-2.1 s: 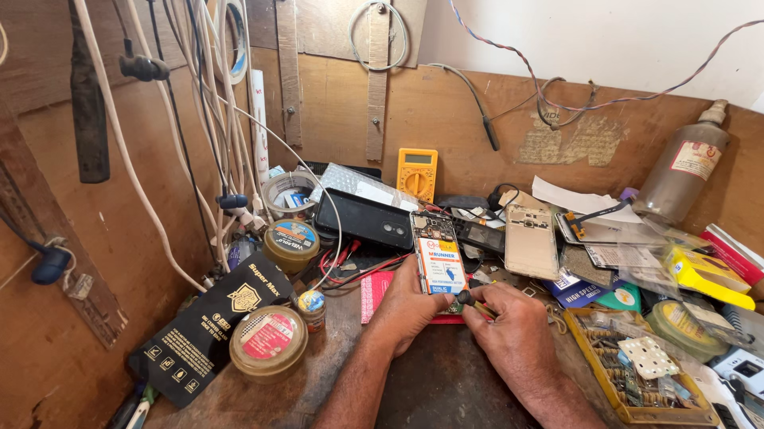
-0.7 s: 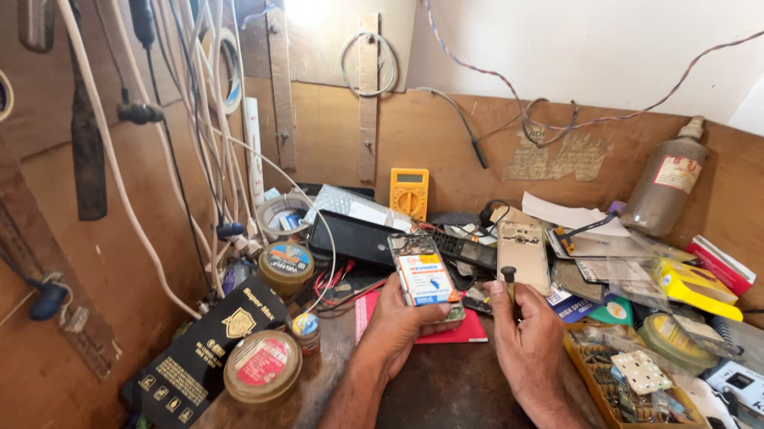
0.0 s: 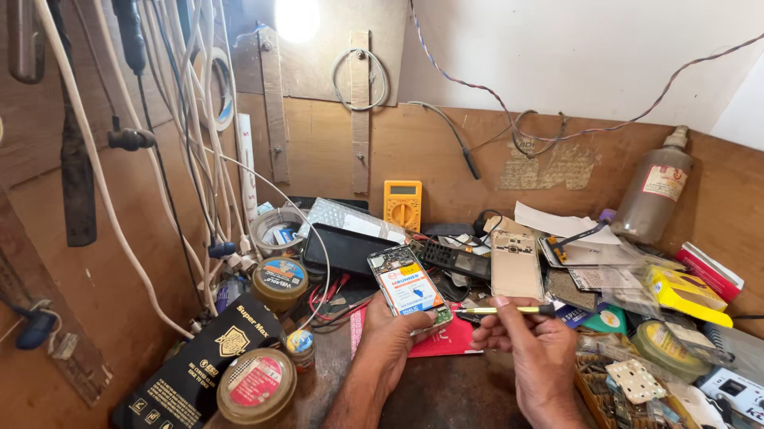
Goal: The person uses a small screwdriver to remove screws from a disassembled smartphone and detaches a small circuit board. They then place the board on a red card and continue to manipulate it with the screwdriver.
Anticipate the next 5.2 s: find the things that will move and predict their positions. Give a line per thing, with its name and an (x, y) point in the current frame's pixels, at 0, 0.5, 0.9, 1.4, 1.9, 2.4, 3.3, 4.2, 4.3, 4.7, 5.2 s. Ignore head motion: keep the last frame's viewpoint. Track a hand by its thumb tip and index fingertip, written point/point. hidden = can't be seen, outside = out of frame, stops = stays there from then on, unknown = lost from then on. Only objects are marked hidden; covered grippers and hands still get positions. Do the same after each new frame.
opened smartphone with battery: (408, 290) (409, 290) (410, 291) (410, 290) (417, 288) (423, 287) (422, 295) (407, 265) (422, 258) (446, 247) (447, 254)
small yellow and black screwdriver: (504, 310) (499, 312) (493, 314) (508, 307) (463, 327) (457, 332) (466, 340) (495, 320) (497, 319) (501, 319) (502, 324)
small green circuit board: (437, 318) (438, 318) (440, 318) (438, 320) (427, 330) (433, 334) (432, 338) hidden hidden hidden hidden
left hand: (430, 318)/(418, 287) (430, 317)/(420, 288) (431, 318)/(422, 288) (432, 312)/(419, 286) (418, 301)/(420, 282) (425, 304)/(427, 284) (424, 307)/(427, 287) (395, 258)/(404, 254) (410, 248)/(419, 248) (440, 240)/(441, 243) (437, 244)/(432, 248)
right hand: (502, 303)/(493, 306) (497, 304)/(486, 314) (501, 304)/(484, 314) (522, 294)/(498, 306) (443, 338)/(456, 330) (433, 350)/(439, 324) (452, 342)/(453, 322) (475, 308)/(484, 308) (478, 306)/(486, 307) stops

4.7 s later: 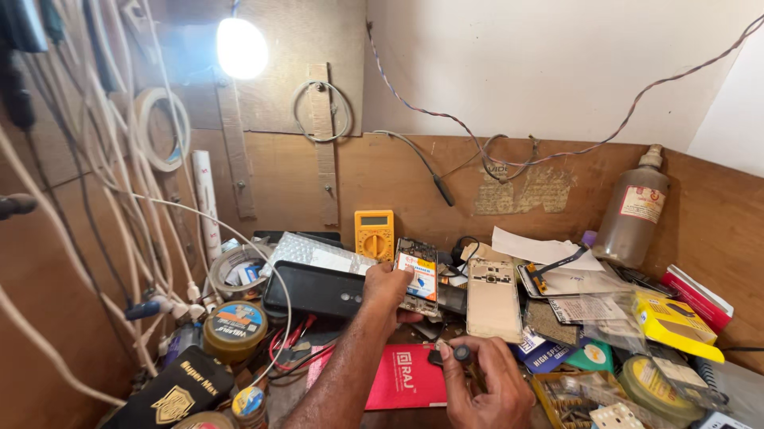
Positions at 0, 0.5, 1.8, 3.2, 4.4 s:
small yellow and black screwdriver: (468, 362) (467, 369) (462, 359) (430, 388) (446, 374)
small green circuit board: hidden hidden (413, 362) (405, 378) (413, 367)
left hand: (411, 269)/(413, 271) (409, 273)/(405, 277) (403, 368)/(408, 356) (396, 361)/(402, 361) (390, 365)/(400, 356)
right hand: (445, 344)/(457, 342) (444, 350)/(456, 348) (435, 347)/(436, 366) (423, 393)/(425, 373) (425, 380)/(439, 374)

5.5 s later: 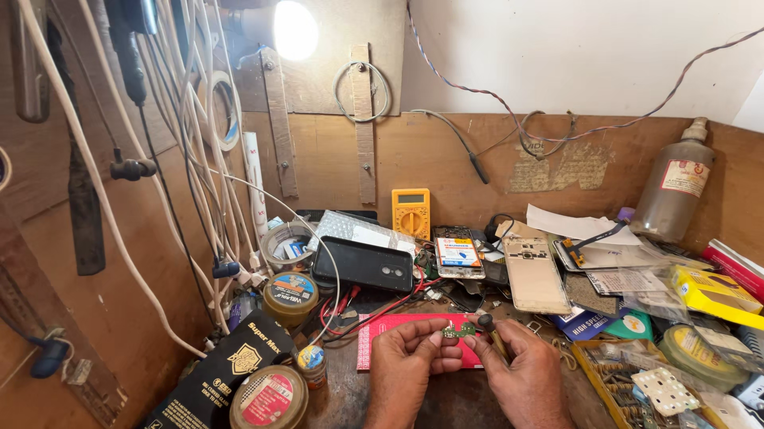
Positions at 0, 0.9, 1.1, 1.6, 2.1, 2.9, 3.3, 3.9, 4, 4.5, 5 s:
small yellow and black screwdriver: (494, 335) (493, 340) (492, 335) (491, 333) (489, 334) (489, 337) (464, 355) (483, 389) (485, 383) (448, 398) (476, 340)
small green circuit board: (457, 332) (458, 332) (460, 331) (458, 330) (456, 332) (460, 333) (401, 302) (410, 305) (411, 307) (393, 292) (375, 284)
red card: (423, 332) (423, 332) (423, 332) (423, 332) (423, 332) (423, 332) (423, 332) (423, 332) (427, 362) (419, 348) (433, 303)
left hand: (437, 332)/(447, 324) (438, 333)/(447, 324) (439, 331)/(447, 323) (439, 328)/(448, 319) (437, 332)/(445, 322) (441, 331)/(447, 323) (387, 310)/(389, 301) (396, 310)/(398, 300) (396, 309)/(398, 299) (382, 303)/(380, 288) (359, 298)/(349, 275)
right hand: (468, 338)/(476, 323) (469, 341)/(488, 337) (471, 340)/(482, 335) (471, 339)/(492, 347) (469, 341)/(484, 335) (469, 343)/(483, 341) (449, 366)/(455, 331) (467, 392)/(462, 356) (462, 388)/(464, 344) (454, 379)/(440, 334) (485, 347)/(467, 312)

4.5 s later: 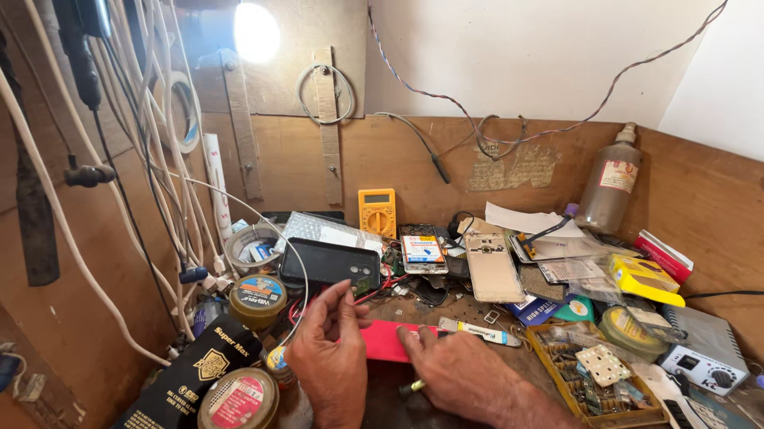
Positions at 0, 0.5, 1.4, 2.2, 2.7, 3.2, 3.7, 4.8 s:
small yellow and black screwdriver: (417, 386) (442, 329) (559, 247) (454, 318) (439, 323) (442, 329) stops
small green circuit board: (361, 286) (342, 278) (405, 332) (407, 336) (407, 332) stops
red card: (388, 340) (399, 295) (528, 238) (535, 244) stops
left hand: (350, 297)/(347, 283) (326, 292)/(316, 270) (390, 329)/(396, 323) (389, 328)/(395, 319) (389, 325)/(395, 316) stops
right hand: (422, 367)/(408, 325) (450, 335)/(432, 302) (538, 273)/(560, 228) (421, 328)/(422, 333) (416, 344)/(421, 324) (418, 340)/(424, 322) stops

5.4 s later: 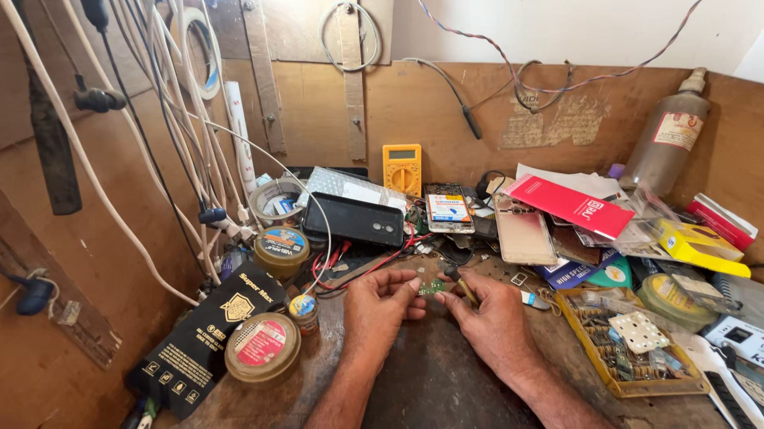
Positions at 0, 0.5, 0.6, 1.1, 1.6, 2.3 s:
small yellow and black screwdriver: (464, 286) (465, 288) (464, 288) (464, 289) (478, 272) (490, 277)
left hand: (415, 283)/(416, 277) (412, 285)/(416, 280) (412, 286)/(417, 280) (413, 289)/(416, 281) (412, 291)/(417, 283) (417, 306)/(416, 283)
right hand: (441, 299)/(448, 284) (441, 299)/(448, 285) (440, 298)/(447, 286) (441, 299)/(448, 287) (463, 277)/(476, 261) (506, 285)/(496, 267)

